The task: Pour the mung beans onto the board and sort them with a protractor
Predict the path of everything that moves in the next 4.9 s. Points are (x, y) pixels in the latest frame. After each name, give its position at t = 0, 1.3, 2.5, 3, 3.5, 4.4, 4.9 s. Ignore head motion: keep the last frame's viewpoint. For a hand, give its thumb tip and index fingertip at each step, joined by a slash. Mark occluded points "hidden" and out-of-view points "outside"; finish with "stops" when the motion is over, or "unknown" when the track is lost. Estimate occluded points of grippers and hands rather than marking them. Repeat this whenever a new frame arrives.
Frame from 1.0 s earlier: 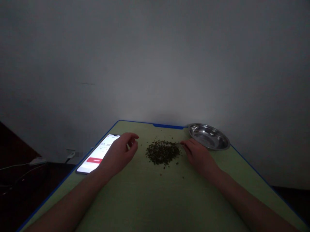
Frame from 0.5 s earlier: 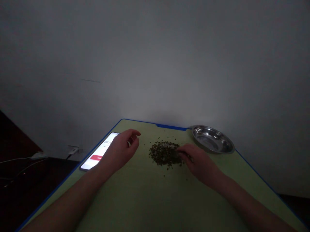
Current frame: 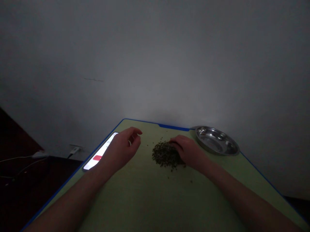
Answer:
clear plastic protractor: (170, 145) (168, 157) (168, 134) (175, 148) (185, 156) (191, 156) (183, 156)
right hand: (172, 144)/(168, 143) (175, 155)/(170, 157) (170, 133)/(168, 131) (183, 148)/(177, 147) (195, 158)/(187, 155) (201, 158)/(193, 153) (195, 161)/(186, 157)

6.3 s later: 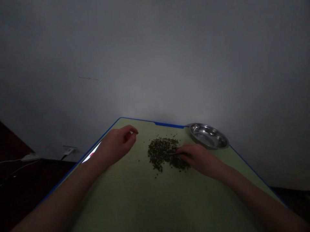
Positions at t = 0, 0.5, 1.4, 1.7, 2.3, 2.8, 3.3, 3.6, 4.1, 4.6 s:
clear plastic protractor: (172, 155) (180, 157) (162, 152) (153, 154) (159, 166) (183, 151) (179, 152) (174, 155) (180, 155) (169, 158)
pile of mung beans: (164, 152) (166, 154) (162, 154) (158, 156) (163, 152) (167, 156) (166, 156) stops
right hand: (181, 155)/(175, 156) (186, 156)/(181, 156) (166, 151)/(161, 151) (156, 153)/(151, 154) (169, 163)/(162, 166) (188, 151)/(182, 150) (187, 152)/(180, 151) (182, 156)/(175, 155) (187, 155)/(180, 153) (177, 157)/(170, 156)

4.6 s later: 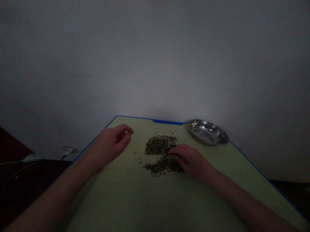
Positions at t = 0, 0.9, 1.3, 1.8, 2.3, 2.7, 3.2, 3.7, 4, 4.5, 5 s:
clear plastic protractor: (167, 157) (190, 155) (197, 154) (197, 157) (194, 159) (187, 159) (180, 166) (166, 166) (152, 171) (159, 167) (172, 164)
smartphone with lit screen: (83, 154) (83, 154) (83, 154) (83, 154) (83, 154) (83, 154) (83, 154) (83, 154) (83, 154) (101, 150) (112, 137)
left hand: (131, 135)/(132, 135) (132, 135)/(132, 136) (132, 136)/(132, 136) (132, 137)/(132, 136) (132, 136)/(132, 136) (132, 136)/(132, 136) (131, 134)/(132, 135) (117, 133)/(106, 138) (109, 130)/(99, 134) (116, 145)/(98, 147) (120, 138)/(108, 137)
right hand: (175, 155)/(168, 154) (194, 153)/(192, 156) (200, 151)/(199, 155) (199, 155)/(200, 159) (195, 156)/(195, 160) (188, 156)/(188, 160) (183, 162)/(181, 165) (167, 164)/(166, 165) (153, 168)/(152, 170) (162, 162)/(161, 164) (174, 160)/(173, 163)

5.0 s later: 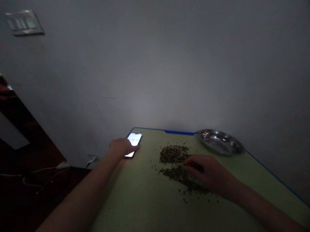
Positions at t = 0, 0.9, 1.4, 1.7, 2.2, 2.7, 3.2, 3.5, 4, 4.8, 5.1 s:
clear plastic protractor: (186, 171) (153, 165) (171, 162) (163, 151) (168, 152) (163, 156) (174, 160) (179, 157) (160, 149) (165, 164) (177, 164)
pile of mung beans: (177, 162) (181, 165) (182, 173) (181, 170) (183, 170) (182, 171) (185, 171) (185, 170) (181, 169) (184, 173) (186, 171)
left hand: (138, 146)/(128, 145) (143, 146)/(146, 153) (149, 146)/(151, 151) (148, 147)/(152, 141) (149, 150)/(153, 142) (151, 155)/(157, 149) (152, 154)/(156, 147) (153, 154)/(156, 147) (155, 156)/(155, 147) stops
right hand: (187, 167)/(186, 170) (152, 153)/(156, 159) (170, 151)/(174, 159) (161, 146)/(163, 144) (167, 146)/(169, 142) (163, 150)/(165, 147) (172, 153)/(174, 150) (177, 152)/(179, 150) (160, 142)/(162, 138) (165, 154)/(167, 152) (174, 154)/(178, 155)

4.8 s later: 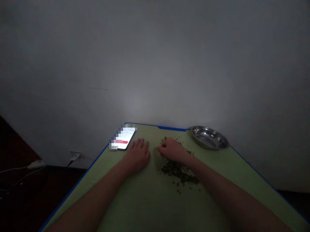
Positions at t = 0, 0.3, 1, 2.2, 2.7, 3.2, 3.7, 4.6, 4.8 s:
clear plastic protractor: (158, 159) (170, 159) (182, 163) (199, 183) (219, 184) (214, 195) (219, 198) (214, 195) (208, 194)
pile of mung beans: (177, 167) (178, 165) (176, 163) (179, 161) stops
right hand: (159, 150)/(161, 148) (167, 149)/(171, 150) (178, 149)/(185, 158) (210, 187)/(201, 185) (230, 190)/(220, 184) (229, 205)/(216, 200) (229, 202)/(221, 204) (222, 194)/(216, 198) (218, 194)/(212, 198)

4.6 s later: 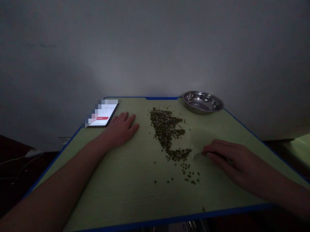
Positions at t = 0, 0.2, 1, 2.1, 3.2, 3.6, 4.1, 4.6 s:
clear plastic protractor: (200, 156) (195, 156) (184, 154) (165, 156) (147, 195) (160, 184) (176, 171) (174, 175)
right hand: (208, 154)/(202, 158) (204, 154)/(198, 159) (190, 152)/(186, 157) (169, 150)/(169, 154) (148, 181)/(146, 188) (162, 171)/(159, 180) (180, 163)/(177, 169) (179, 166)/(175, 174)

